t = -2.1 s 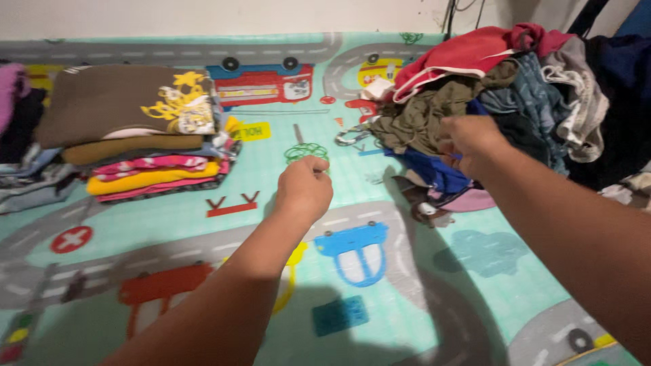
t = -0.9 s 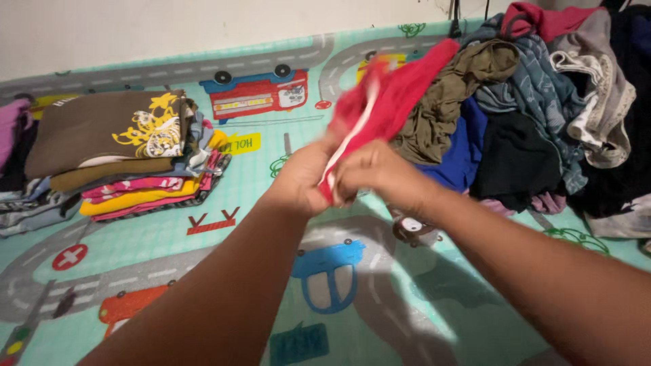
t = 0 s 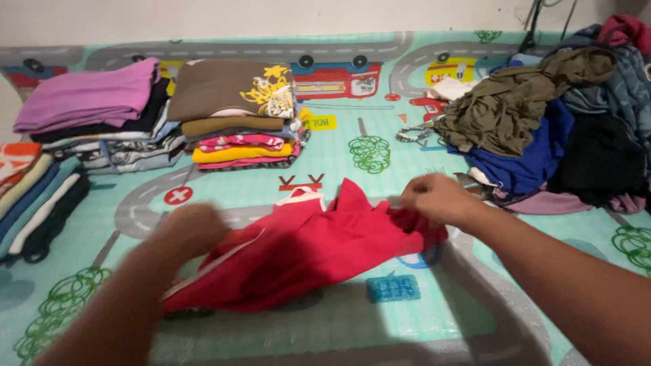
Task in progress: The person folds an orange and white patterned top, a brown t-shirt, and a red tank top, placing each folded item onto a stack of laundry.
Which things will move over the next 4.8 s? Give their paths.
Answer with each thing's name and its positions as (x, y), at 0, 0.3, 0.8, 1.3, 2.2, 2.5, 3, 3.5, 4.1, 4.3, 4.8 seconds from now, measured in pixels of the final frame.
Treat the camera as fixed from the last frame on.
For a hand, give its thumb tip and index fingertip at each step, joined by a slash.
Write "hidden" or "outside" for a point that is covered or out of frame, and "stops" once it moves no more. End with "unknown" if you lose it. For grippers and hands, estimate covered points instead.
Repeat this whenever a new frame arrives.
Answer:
red tank top with white trim: (310, 247) (318, 248) (276, 257) (295, 231) (272, 231) (267, 230) (290, 263) (276, 163) (307, 244) (302, 244) (289, 249)
left hand: (213, 231)/(210, 232) (284, 217)/(274, 201) (189, 262)/(188, 271) (169, 189)/(179, 200) (179, 180)/(181, 180) (166, 203)/(166, 206) (215, 254)/(228, 234) (153, 131)/(160, 92) (164, 272)/(161, 270) (180, 256)/(170, 243) (150, 263)/(132, 243)
right hand: (406, 213)/(405, 210) (417, 228)/(411, 218) (410, 257)/(403, 251) (435, 161)/(429, 159) (370, 231)/(385, 245) (394, 197)/(415, 203) (415, 221)/(416, 207) (418, 91)/(398, 84) (432, 267)/(425, 255) (432, 276)/(420, 263) (351, 270)/(342, 244)

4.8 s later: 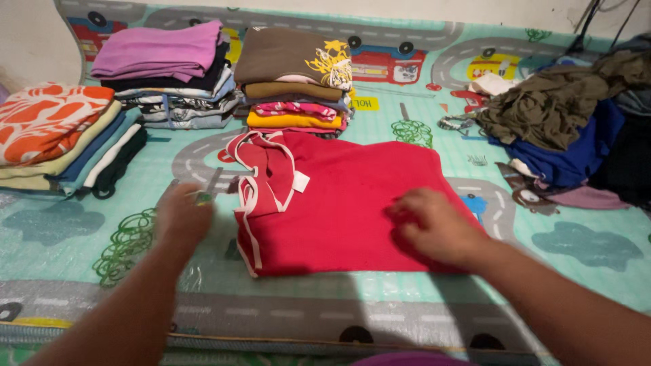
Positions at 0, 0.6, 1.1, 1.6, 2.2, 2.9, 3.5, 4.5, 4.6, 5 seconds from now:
red tank top with white trim: (346, 208) (339, 206) (343, 209) (346, 237) (346, 237) (331, 215) (337, 228) (331, 222) (334, 222) (340, 214)
left hand: (213, 210)/(196, 190) (151, 242)/(152, 239) (264, 282)/(264, 264) (273, 252)/(261, 250) (216, 172)/(214, 180) (213, 153)/(204, 152) (252, 234)/(248, 210) (225, 295)/(232, 281) (227, 296)/(232, 280) (246, 226)/(242, 213)
right hand: (406, 232)/(396, 210) (364, 269)/(363, 214) (431, 230)/(433, 212) (433, 242)/(430, 222) (432, 153)/(432, 156) (448, 112)/(447, 114) (395, 227)/(408, 191) (465, 289)/(457, 284) (474, 284)/(472, 281) (464, 213)/(467, 219)

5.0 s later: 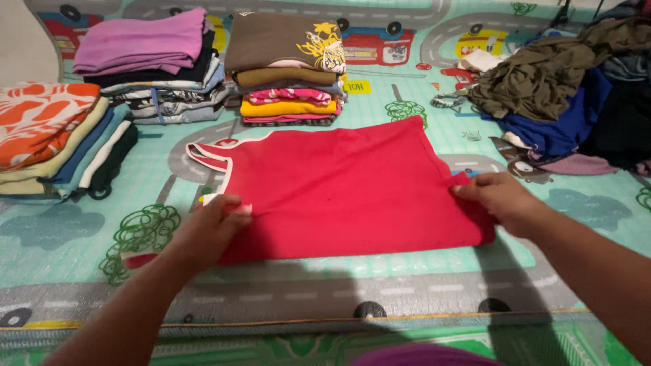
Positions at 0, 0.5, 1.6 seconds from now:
left hand: (242, 213)/(236, 199) (231, 203)/(226, 203) (209, 166)/(189, 169)
right hand: (456, 186)/(459, 192) (446, 168)/(454, 165) (369, 221)/(376, 170)

